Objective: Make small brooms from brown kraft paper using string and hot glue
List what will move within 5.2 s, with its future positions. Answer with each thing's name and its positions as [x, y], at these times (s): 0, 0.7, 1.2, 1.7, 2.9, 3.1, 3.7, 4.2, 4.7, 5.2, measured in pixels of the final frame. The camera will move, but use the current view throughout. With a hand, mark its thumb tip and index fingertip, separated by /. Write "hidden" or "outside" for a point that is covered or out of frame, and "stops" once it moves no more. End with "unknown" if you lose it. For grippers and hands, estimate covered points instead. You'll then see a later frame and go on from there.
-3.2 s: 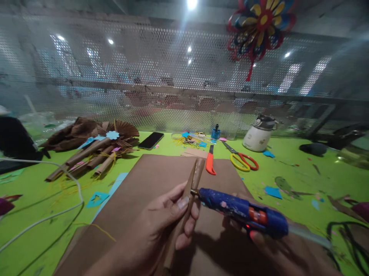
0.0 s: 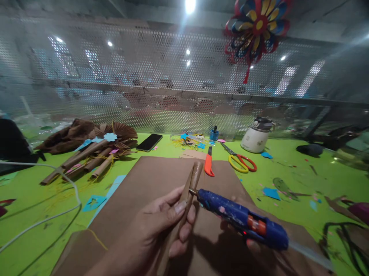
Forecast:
blue hot glue gun: hidden [247, 214] [248, 169] [229, 180] [234, 174] stops
brown paper broom with yellow string: [173, 234] [173, 233] [179, 233] [178, 247] [188, 254] [190, 248] [200, 233] [198, 233] [197, 232] [189, 250]
left hand: [192, 203]/[197, 208] [191, 205]/[197, 207] [197, 210]/[200, 213] [199, 221]/[200, 192] [215, 245]/[219, 208] [215, 244]/[216, 204] [216, 237]/[222, 199] [213, 235]/[220, 201] unknown

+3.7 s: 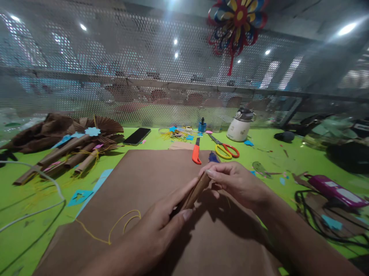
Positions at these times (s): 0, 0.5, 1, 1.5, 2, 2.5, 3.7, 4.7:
brown paper broom with yellow string: [182, 209] [180, 210] [181, 210] [174, 225] [171, 230] [171, 228] [151, 241] [151, 237]
right hand: [208, 174]/[207, 187] [203, 169]/[205, 169] [202, 175]/[202, 170] [203, 171]/[198, 172] [195, 194]/[191, 167] unknown

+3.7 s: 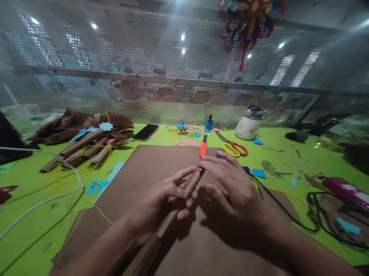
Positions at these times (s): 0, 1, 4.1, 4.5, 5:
brown paper broom with yellow string: [164, 226] [164, 223] [193, 207] [186, 203] [179, 200]
left hand: [184, 194]/[198, 170] [182, 179]/[197, 170] [202, 186]/[211, 202] [198, 185]/[204, 181] [189, 179]/[189, 182]
right hand: [210, 188]/[200, 168] [222, 162]/[217, 164] [211, 167]/[199, 180] unknown

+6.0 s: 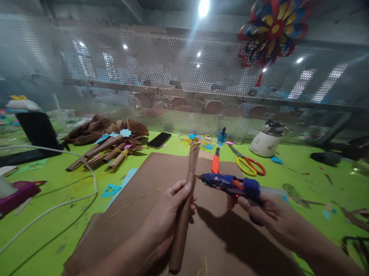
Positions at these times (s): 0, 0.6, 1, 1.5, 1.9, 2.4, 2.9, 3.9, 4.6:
blue hot glue gun: [231, 185] [231, 189] [231, 185] [231, 191] [230, 191] [230, 191] [230, 191] [231, 191] [233, 176]
right hand: [236, 200]/[236, 210] [233, 204]/[228, 209] [234, 201]/[234, 211] [234, 204]/[233, 213] [233, 207]/[224, 205] [233, 206]/[227, 210] [234, 205]/[232, 216] [235, 205]/[234, 217] [240, 186]/[235, 176]

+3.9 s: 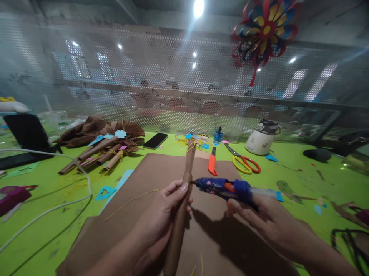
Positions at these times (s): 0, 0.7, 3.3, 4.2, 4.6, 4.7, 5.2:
blue hot glue gun: [225, 189] [229, 175] [232, 187] stops
brown paper broom with yellow string: [182, 209] [181, 207] [191, 217] [175, 207] [161, 196] [166, 195] [171, 191]
left hand: [188, 186]/[190, 185] [189, 186]/[189, 188] [201, 196]/[207, 206] [190, 185]/[191, 186] [162, 172]/[175, 170] [171, 176]/[181, 175] [183, 183]/[181, 184]
right hand: [228, 203]/[228, 215] [236, 184]/[230, 174] unknown

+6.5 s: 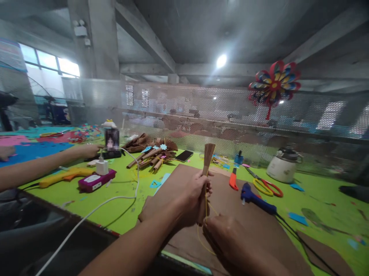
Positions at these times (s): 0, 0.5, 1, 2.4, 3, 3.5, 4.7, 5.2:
brown paper broom with yellow string: [204, 186] [203, 187] [197, 174] [199, 170] [198, 171] [204, 166] [222, 196] [209, 198]
left hand: [212, 182]/[213, 176] [211, 171]/[215, 170] [199, 161]/[206, 160] [205, 157]/[209, 158] [204, 154]/[205, 161] [213, 152]/[207, 157] [217, 200]/[220, 201] [205, 197]/[204, 200]
right hand: [210, 228]/[211, 237] [206, 251]/[209, 251] [230, 201]/[226, 204] [209, 192]/[207, 208] [216, 197]/[211, 186] [198, 193]/[198, 181] [254, 225]/[241, 226] [257, 205]/[260, 212]

